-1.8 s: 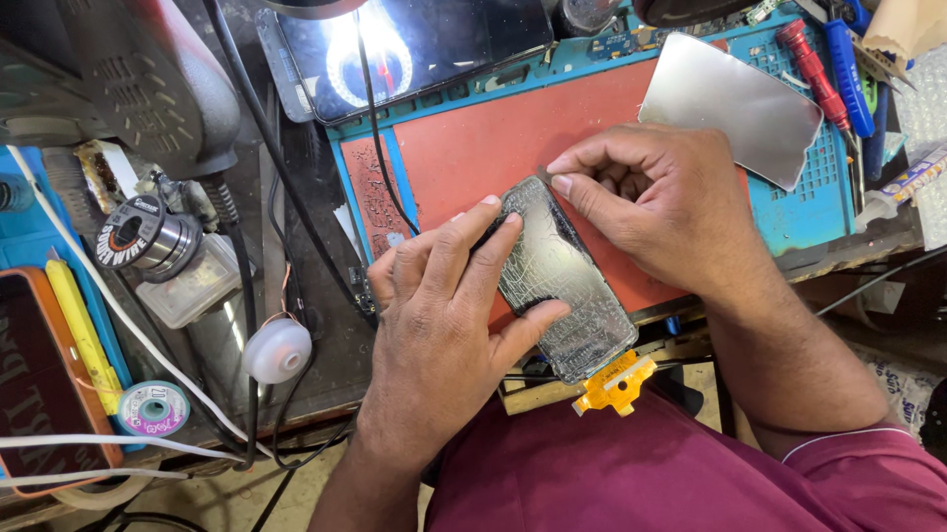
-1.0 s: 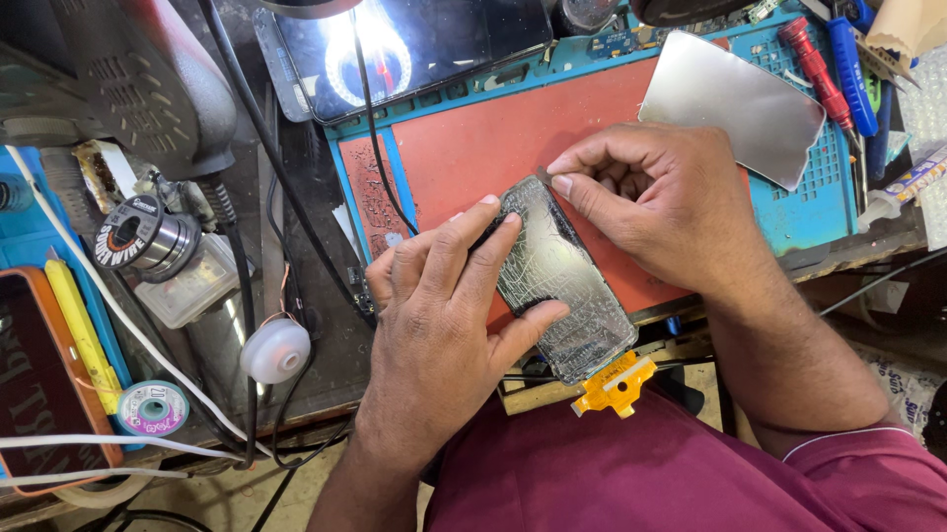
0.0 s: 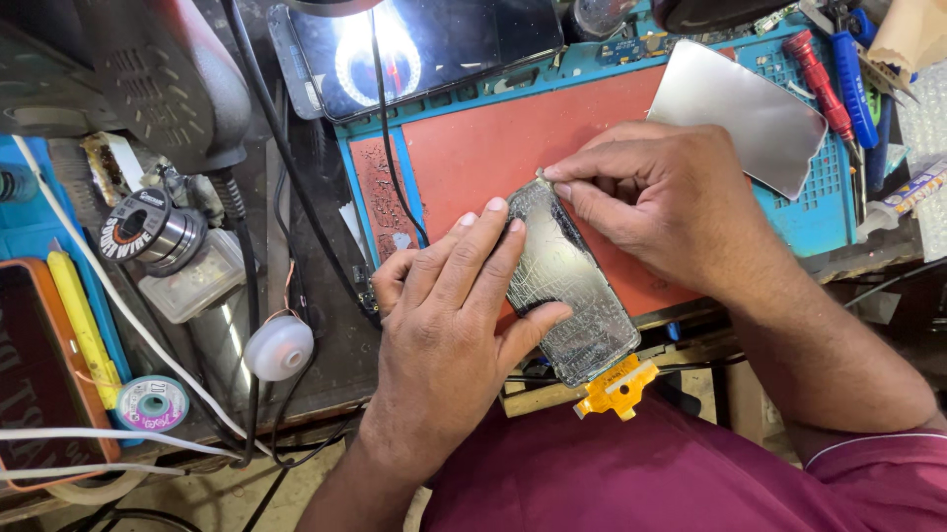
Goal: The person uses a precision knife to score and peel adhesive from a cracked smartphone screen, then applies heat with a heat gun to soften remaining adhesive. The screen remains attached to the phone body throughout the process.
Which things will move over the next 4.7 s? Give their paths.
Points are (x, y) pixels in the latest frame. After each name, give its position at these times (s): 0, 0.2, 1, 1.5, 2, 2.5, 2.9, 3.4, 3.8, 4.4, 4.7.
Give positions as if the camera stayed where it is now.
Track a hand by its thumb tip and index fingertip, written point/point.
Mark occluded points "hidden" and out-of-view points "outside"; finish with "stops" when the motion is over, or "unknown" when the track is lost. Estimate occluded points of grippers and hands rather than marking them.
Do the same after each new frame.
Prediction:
cracked phone screen with orange flex cable: (567, 282) (566, 284) (565, 282) (562, 279) (563, 278) (561, 279) (566, 278) (562, 274) (553, 267) (532, 261) (568, 346)
half razor blade: (543, 173) (539, 174) (531, 175) hidden hidden hidden hidden hidden (596, 170) (602, 190) (605, 204)
left hand: (563, 317)/(515, 230) (564, 316)/(517, 231) (566, 310)/(519, 225) (565, 307)/(520, 222) (566, 306)/(538, 234) (572, 305)/(544, 234) (572, 304)/(547, 233) (566, 296)/(543, 229) (549, 284)/(528, 221) (528, 366)/(509, 355) (522, 451)/(449, 318)
right hand: (568, 187)/(560, 167) (565, 187)/(555, 168) (563, 187)/(546, 167) (541, 187)/(541, 136) (548, 182)/(531, 114) (558, 224)/(549, 155) (565, 226)/(564, 177) (572, 212)/(575, 170) (600, 188)/(612, 163) (508, 186)/(512, 166) (557, 293)/(554, 280)

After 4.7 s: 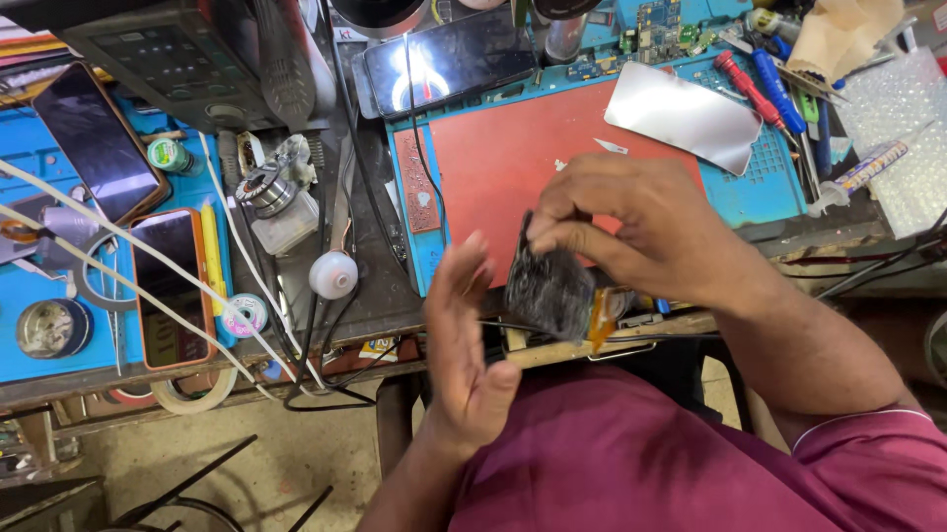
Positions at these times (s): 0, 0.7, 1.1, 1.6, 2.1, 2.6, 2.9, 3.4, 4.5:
cracked phone screen with orange flex cable: (550, 284) (528, 288) (529, 291) (527, 291) (530, 289) (463, 274) (443, 232) (505, 228) (508, 230)
half razor blade: (562, 166) (562, 166) (562, 166) (562, 166) (562, 166) (562, 166) (562, 166) (612, 148) hidden
left hand: (507, 356)/(458, 257) (455, 287)/(532, 218) (452, 294)/(534, 221) (447, 283)/(537, 216) (448, 258)/(543, 209) (457, 263)/(451, 217) (457, 225)/(442, 163) (527, 230)/(546, 161) (537, 263)/(522, 199)
right hand: (540, 238)/(538, 229) (537, 276)/(538, 259) (537, 298)/(541, 277) (541, 300)/(541, 287) (543, 288)/(546, 265) (618, 211)/(606, 181) (572, 190)/(567, 154) (619, 178)/(609, 151) (637, 208)/(636, 195)

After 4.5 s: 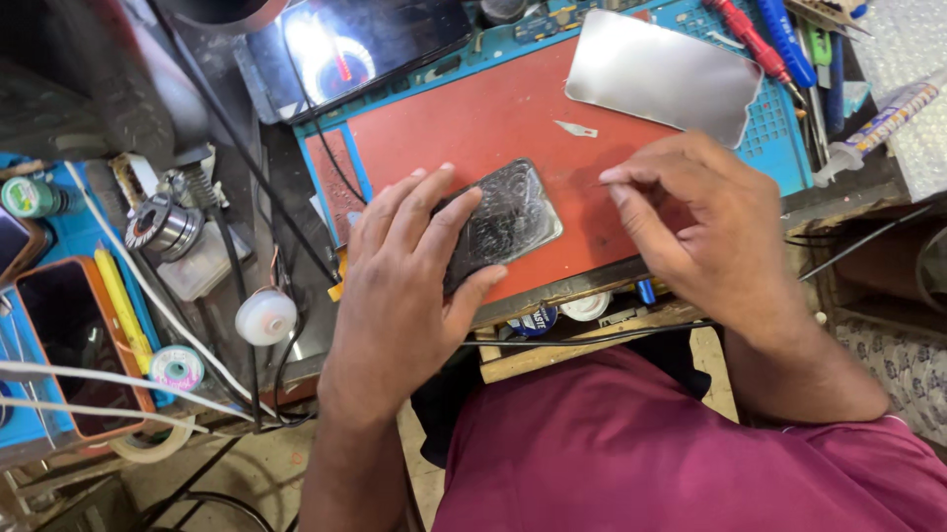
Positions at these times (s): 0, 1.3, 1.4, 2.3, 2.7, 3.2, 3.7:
cracked phone screen with orange flex cable: (466, 236) (485, 233) stops
half razor blade: hidden (530, 156) (555, 150) (578, 197) (575, 178) (570, 166) (573, 177)
left hand: (503, 271)/(478, 199) (511, 280)/(484, 209) (512, 282)/(487, 202) (474, 284)/(471, 197) (494, 283)/(491, 194) (499, 283)/(488, 231) (499, 285)/(487, 234)
right hand: (614, 191)/(612, 177) (569, 165)/(570, 139) (598, 163)/(599, 131) (587, 228)/(570, 201) (597, 233)/(572, 193) (617, 205)/(574, 173) (611, 216)/(582, 185)

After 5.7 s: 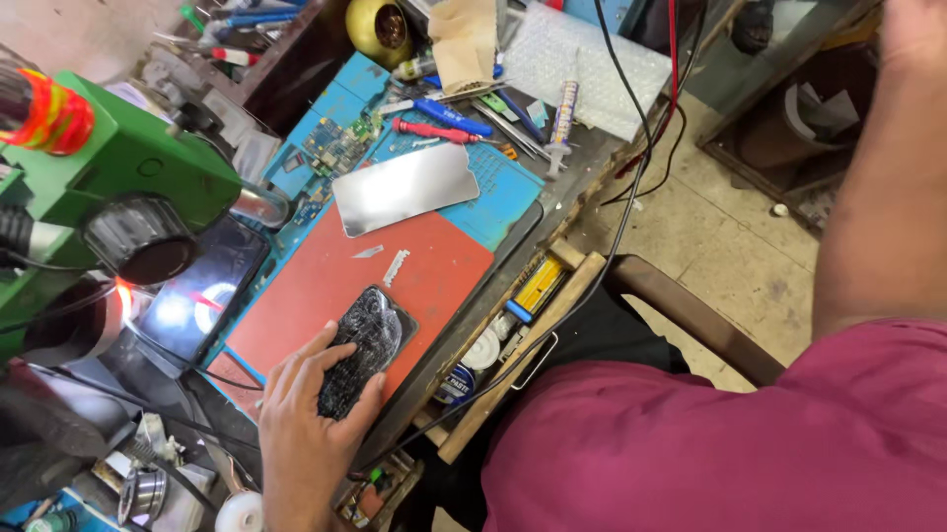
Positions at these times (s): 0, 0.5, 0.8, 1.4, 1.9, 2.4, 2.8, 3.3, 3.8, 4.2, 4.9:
cracked phone screen with orange flex cable: (355, 359) (371, 351) (380, 349) (384, 346) (375, 346) (387, 370) (391, 348) (391, 346) (398, 352) stops
half razor blade: (395, 267) (395, 267) (395, 267) (395, 267) (410, 264) (406, 271) (405, 274) hidden hidden hidden (340, 334)
left hand: (379, 376)/(349, 346) (396, 374)/(365, 343) (401, 375)/(368, 342) (407, 373)/(371, 340) (406, 366)/(344, 306) (380, 375)/(318, 336) (384, 363)/(306, 354) (358, 338)/(332, 323) (354, 345)/(351, 340) (355, 347)/(346, 348) (348, 343)/(341, 351)
right hand: outside (527, 238)/(523, 221) (536, 250)/(531, 231) (516, 207)/(494, 177) (450, 254)/(400, 224) (441, 264)/(405, 259) (447, 269)/(406, 260) (445, 259)/(413, 253) (433, 267)/(384, 273) (371, 306)/(349, 304) (378, 316)/(357, 321)

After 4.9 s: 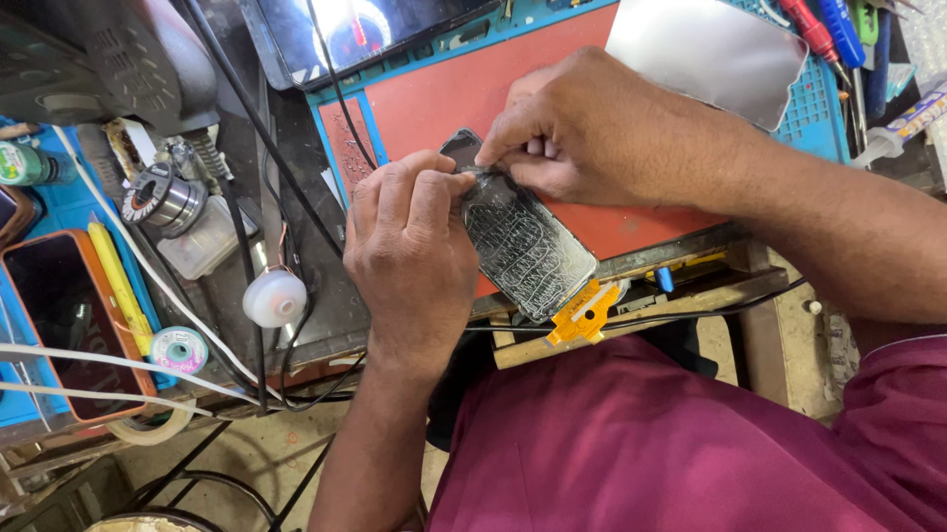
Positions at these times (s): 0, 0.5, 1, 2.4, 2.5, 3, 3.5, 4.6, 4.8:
cracked phone screen with orange flex cable: (512, 226) (516, 224) (521, 223) (522, 209) (522, 209) (531, 206) (530, 208) (517, 209) (518, 210)
half razor blade: (482, 168) (492, 171) (517, 169) (501, 155) (505, 153) (520, 159) (528, 165) (564, 201) (582, 216)
left hand: (463, 180)/(455, 183) (460, 171)/(459, 173) (468, 171)/(469, 173) (464, 165)/(466, 155) (466, 166)/(464, 155) (472, 161)/(468, 158) (483, 152)/(469, 150) (465, 163)/(464, 159) (469, 158)/(464, 162)
right hand: (514, 174)/(486, 162) (524, 168)/(508, 156) (550, 167)/(539, 159) (526, 153)/(512, 142) (527, 154)/(518, 148) (542, 157)/(534, 147) (551, 160)/(540, 149) (588, 201)/(574, 189) (600, 222)/(592, 205)

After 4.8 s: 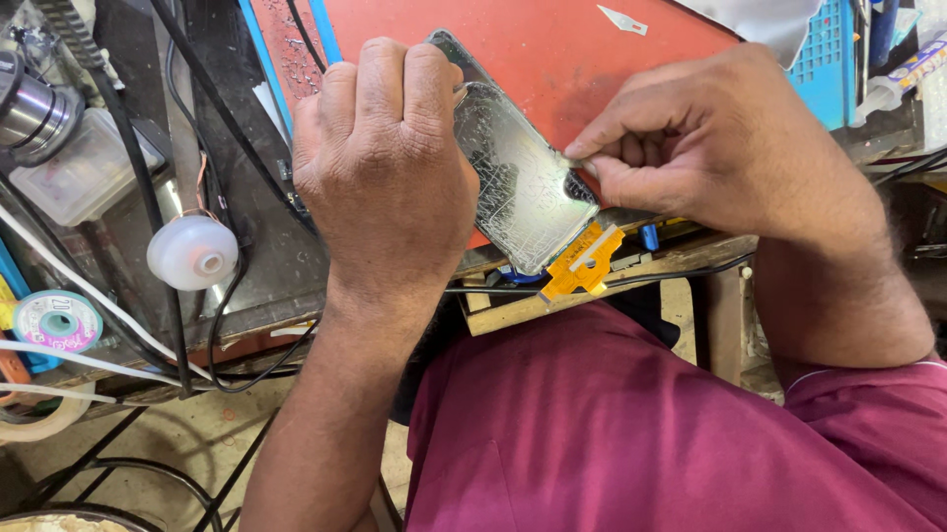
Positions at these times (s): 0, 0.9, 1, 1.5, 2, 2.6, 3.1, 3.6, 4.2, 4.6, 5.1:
cracked phone screen with orange flex cable: (500, 154) (492, 156) (492, 156) (486, 174) (476, 241) (422, 159) (436, 133) (458, 115) (445, 115) (471, 145) (494, 140)
half razor blade: (573, 163) (592, 202) (593, 214) (628, 109) (639, 114) (656, 122) stops
left hand: (443, 86)/(438, 89) (435, 85)/(438, 92) (433, 87)/(435, 94) (438, 110)/(454, 94) (429, 252)/(453, 161) (368, 224)/(442, 112) (501, 237)/(478, 185) (501, 226)/(489, 167) (490, 232)/(472, 198) (515, 253)/(518, 214) (515, 241)/(515, 210)
right hand: (588, 172)/(580, 153) (621, 211)/(609, 193) (628, 219)/(613, 203) (620, 129)/(647, 97) (569, 221)/(504, 192) (482, 313)/(463, 230) (526, 224)/(510, 203) (525, 192)/(534, 129) (522, 263)/(511, 190) (546, 248)/(537, 211) (552, 213)/(540, 150)

